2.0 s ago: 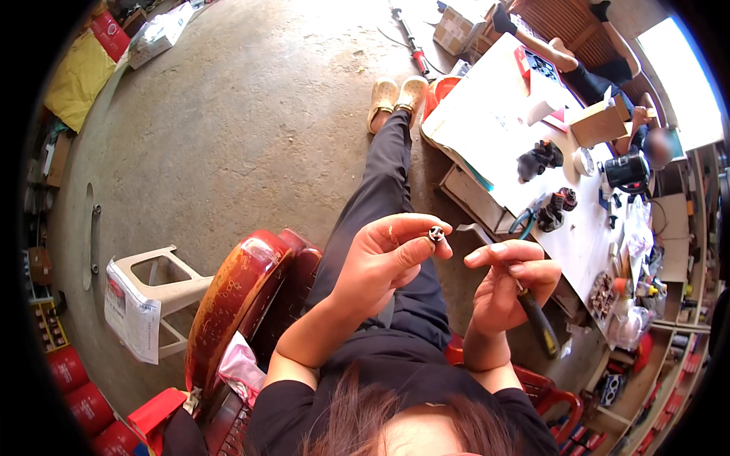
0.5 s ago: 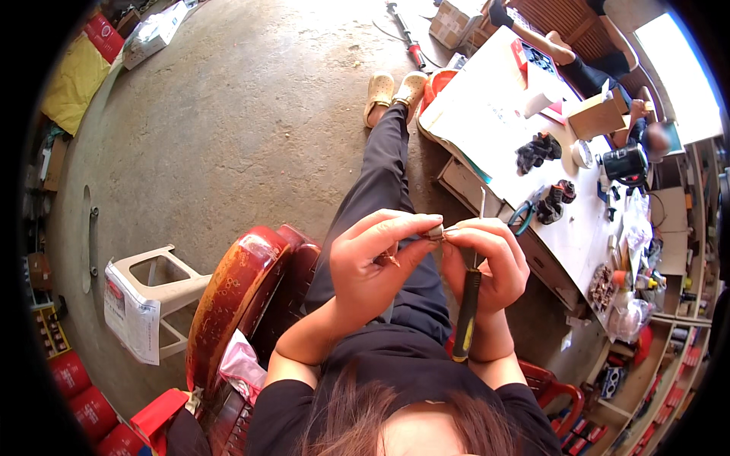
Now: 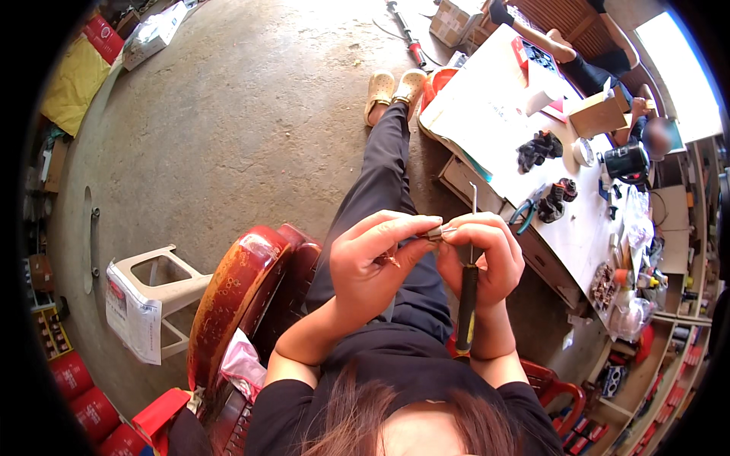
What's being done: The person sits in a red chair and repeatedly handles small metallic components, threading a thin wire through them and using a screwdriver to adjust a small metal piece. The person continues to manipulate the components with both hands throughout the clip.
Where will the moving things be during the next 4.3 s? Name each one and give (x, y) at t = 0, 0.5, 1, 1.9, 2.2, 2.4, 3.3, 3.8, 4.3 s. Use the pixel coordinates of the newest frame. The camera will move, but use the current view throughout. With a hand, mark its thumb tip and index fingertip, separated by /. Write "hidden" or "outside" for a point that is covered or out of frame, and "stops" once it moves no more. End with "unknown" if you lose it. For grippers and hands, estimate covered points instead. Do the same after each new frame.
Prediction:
small metal motor rotor: (433, 234) (433, 234) (432, 236) (423, 226) (432, 233) (432, 231) (431, 226) (430, 221) (428, 220)
bent screwdriver with black and yellow handle: (470, 277) (469, 281) (469, 283) (494, 310) (485, 315) (484, 316) (470, 313) (480, 311) (476, 309)
left hand: (431, 244)/(431, 217) (429, 246)/(432, 218) (427, 242)/(430, 220) (423, 237)/(418, 215) (427, 242)/(419, 223) (429, 241)/(420, 223) (427, 233)/(421, 217) (425, 230)/(417, 212) (422, 228)/(412, 211)
right hand: (438, 234)/(456, 232) (440, 237)/(456, 235) (440, 237)/(454, 236) (470, 277)/(468, 253) (460, 289)/(453, 273) (457, 285)/(453, 273) (446, 253)/(445, 258) (452, 249)/(451, 259) (449, 247)/(448, 255)

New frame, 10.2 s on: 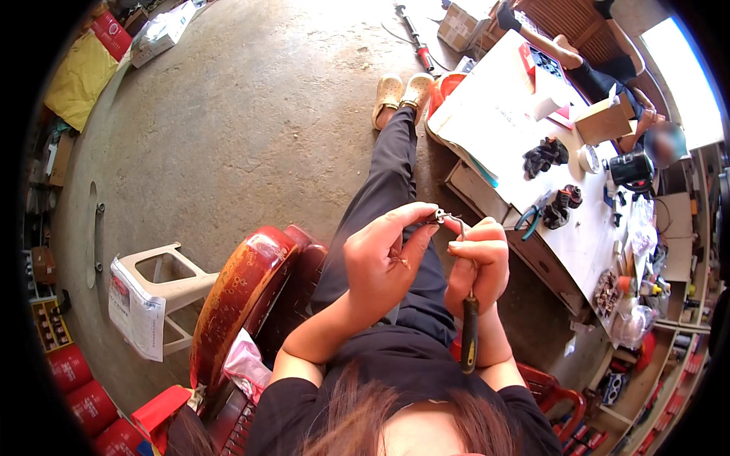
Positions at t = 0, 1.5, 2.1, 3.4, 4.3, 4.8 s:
small metal motor rotor: (438, 215) (443, 211) (442, 226) (428, 211) (406, 184) (419, 182)
bent screwdriver with black and yellow handle: (471, 300) (468, 282) (481, 280) (487, 287) (452, 270) (478, 278)
small bundle of thin copper wire: (403, 261) hidden hidden (386, 211) (367, 190) hidden
left hand: (430, 228)/(426, 207) (431, 220)/(441, 209) (441, 238)/(443, 213) (420, 213)/(438, 201) (390, 189)/(415, 177) (415, 191)/(419, 177)
right hand: (452, 242)/(456, 243) (440, 233)/(460, 235) (443, 238)/(464, 235) (455, 245)/(473, 244) (422, 228)/(443, 228) (442, 236)/(468, 236)

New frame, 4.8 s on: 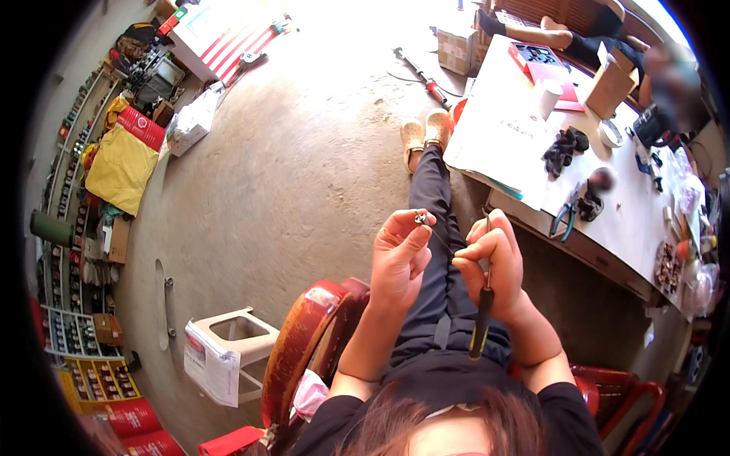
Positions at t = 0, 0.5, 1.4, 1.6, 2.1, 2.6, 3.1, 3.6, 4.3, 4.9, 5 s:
small metal motor rotor: (420, 219) (427, 225) (395, 199) (397, 200) (433, 212) (481, 177) (522, 181) (564, 186) hidden hidden hidden
bent screwdriver with black and yellow handle: (487, 290) (516, 249) (475, 295) (491, 291) (494, 269) (546, 270) (585, 275) (580, 265) (550, 276) (572, 275) (561, 282)
small bundle of thin copper wire: hidden hidden (373, 224) (374, 224) (403, 232) (455, 181) (501, 195) (548, 213) (515, 213) (516, 228) (511, 226)
left hand: (417, 228)/(420, 214) (416, 229)/(429, 223) (388, 206)/(398, 192) (390, 208)/(398, 194) (424, 218)/(433, 205) (479, 179)/(480, 178) (547, 191)/(540, 188) (548, 212)/(558, 217) (513, 215)/(524, 224) stops
right hand: (447, 259)/(468, 254) (484, 207)/(501, 207) (437, 264)/(456, 260) (449, 257)/(469, 253) (455, 237)/(464, 239) (528, 233)/(528, 241) (582, 238)/(576, 245) (577, 225)/(575, 232) (525, 245)/(540, 226) (554, 243)/(554, 230) (535, 251)/(544, 238)

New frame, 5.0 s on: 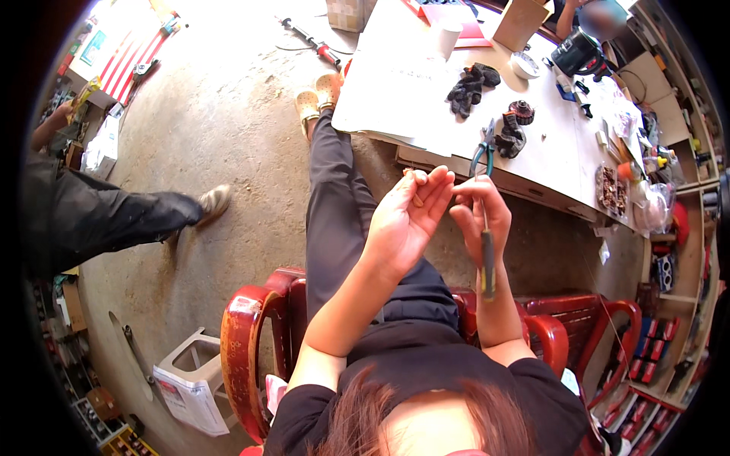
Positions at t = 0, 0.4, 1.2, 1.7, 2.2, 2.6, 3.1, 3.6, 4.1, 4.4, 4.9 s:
bent screwdriver with black and yellow handle: (487, 237) (454, 237) (456, 230) (448, 225) (443, 221) (483, 200) (541, 168) (528, 164) stops
small bundle of thin copper wire: (413, 186) (405, 184) (424, 183) (422, 184) (422, 186) (394, 181) (389, 186) (395, 187) (412, 188) (415, 195) (413, 199)
left hand: (408, 176)/(420, 181) (400, 173)/(414, 178) (424, 186)/(439, 199) (423, 187)/(434, 200) (420, 188)/(434, 200) (394, 173)/(404, 185) (383, 170)/(393, 179) (391, 174)/(404, 186) (409, 188)/(421, 205) (414, 197)/(427, 216) (404, 191)/(434, 209)
right hand: (447, 209)/(456, 192) (433, 205)/(443, 196) (448, 198)/(449, 185) (448, 196)/(443, 183) (446, 190)/(444, 182) (506, 148)/(496, 149) (529, 160)/(528, 175) (522, 145)/(525, 141) (429, 193)/(420, 177) (425, 196)/(423, 191) (427, 191)/(428, 187)

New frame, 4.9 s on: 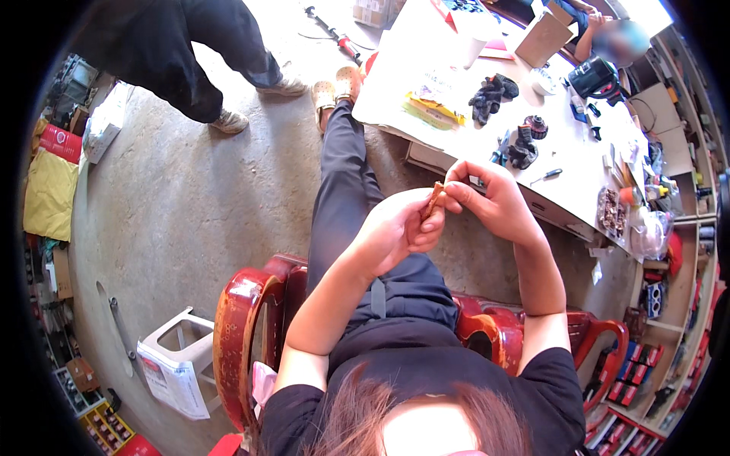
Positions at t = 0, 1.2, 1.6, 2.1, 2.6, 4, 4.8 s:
small bundle of thin copper wire: (435, 196) (443, 193) (442, 200) (441, 188) (442, 184) (456, 215) (408, 169)
left hand: (428, 187)/(454, 208) (433, 195)/(447, 216) (435, 199)/(448, 216) (432, 189)/(451, 208) (431, 186)/(455, 201) (448, 220)/(453, 235) (404, 176)/(424, 179)
right hand: (450, 190)/(450, 186) (455, 201)/(447, 184) (449, 212)/(442, 191) (455, 194)/(459, 188) (457, 194)/(459, 194) (467, 207)/(466, 214) (427, 216)/(437, 196)

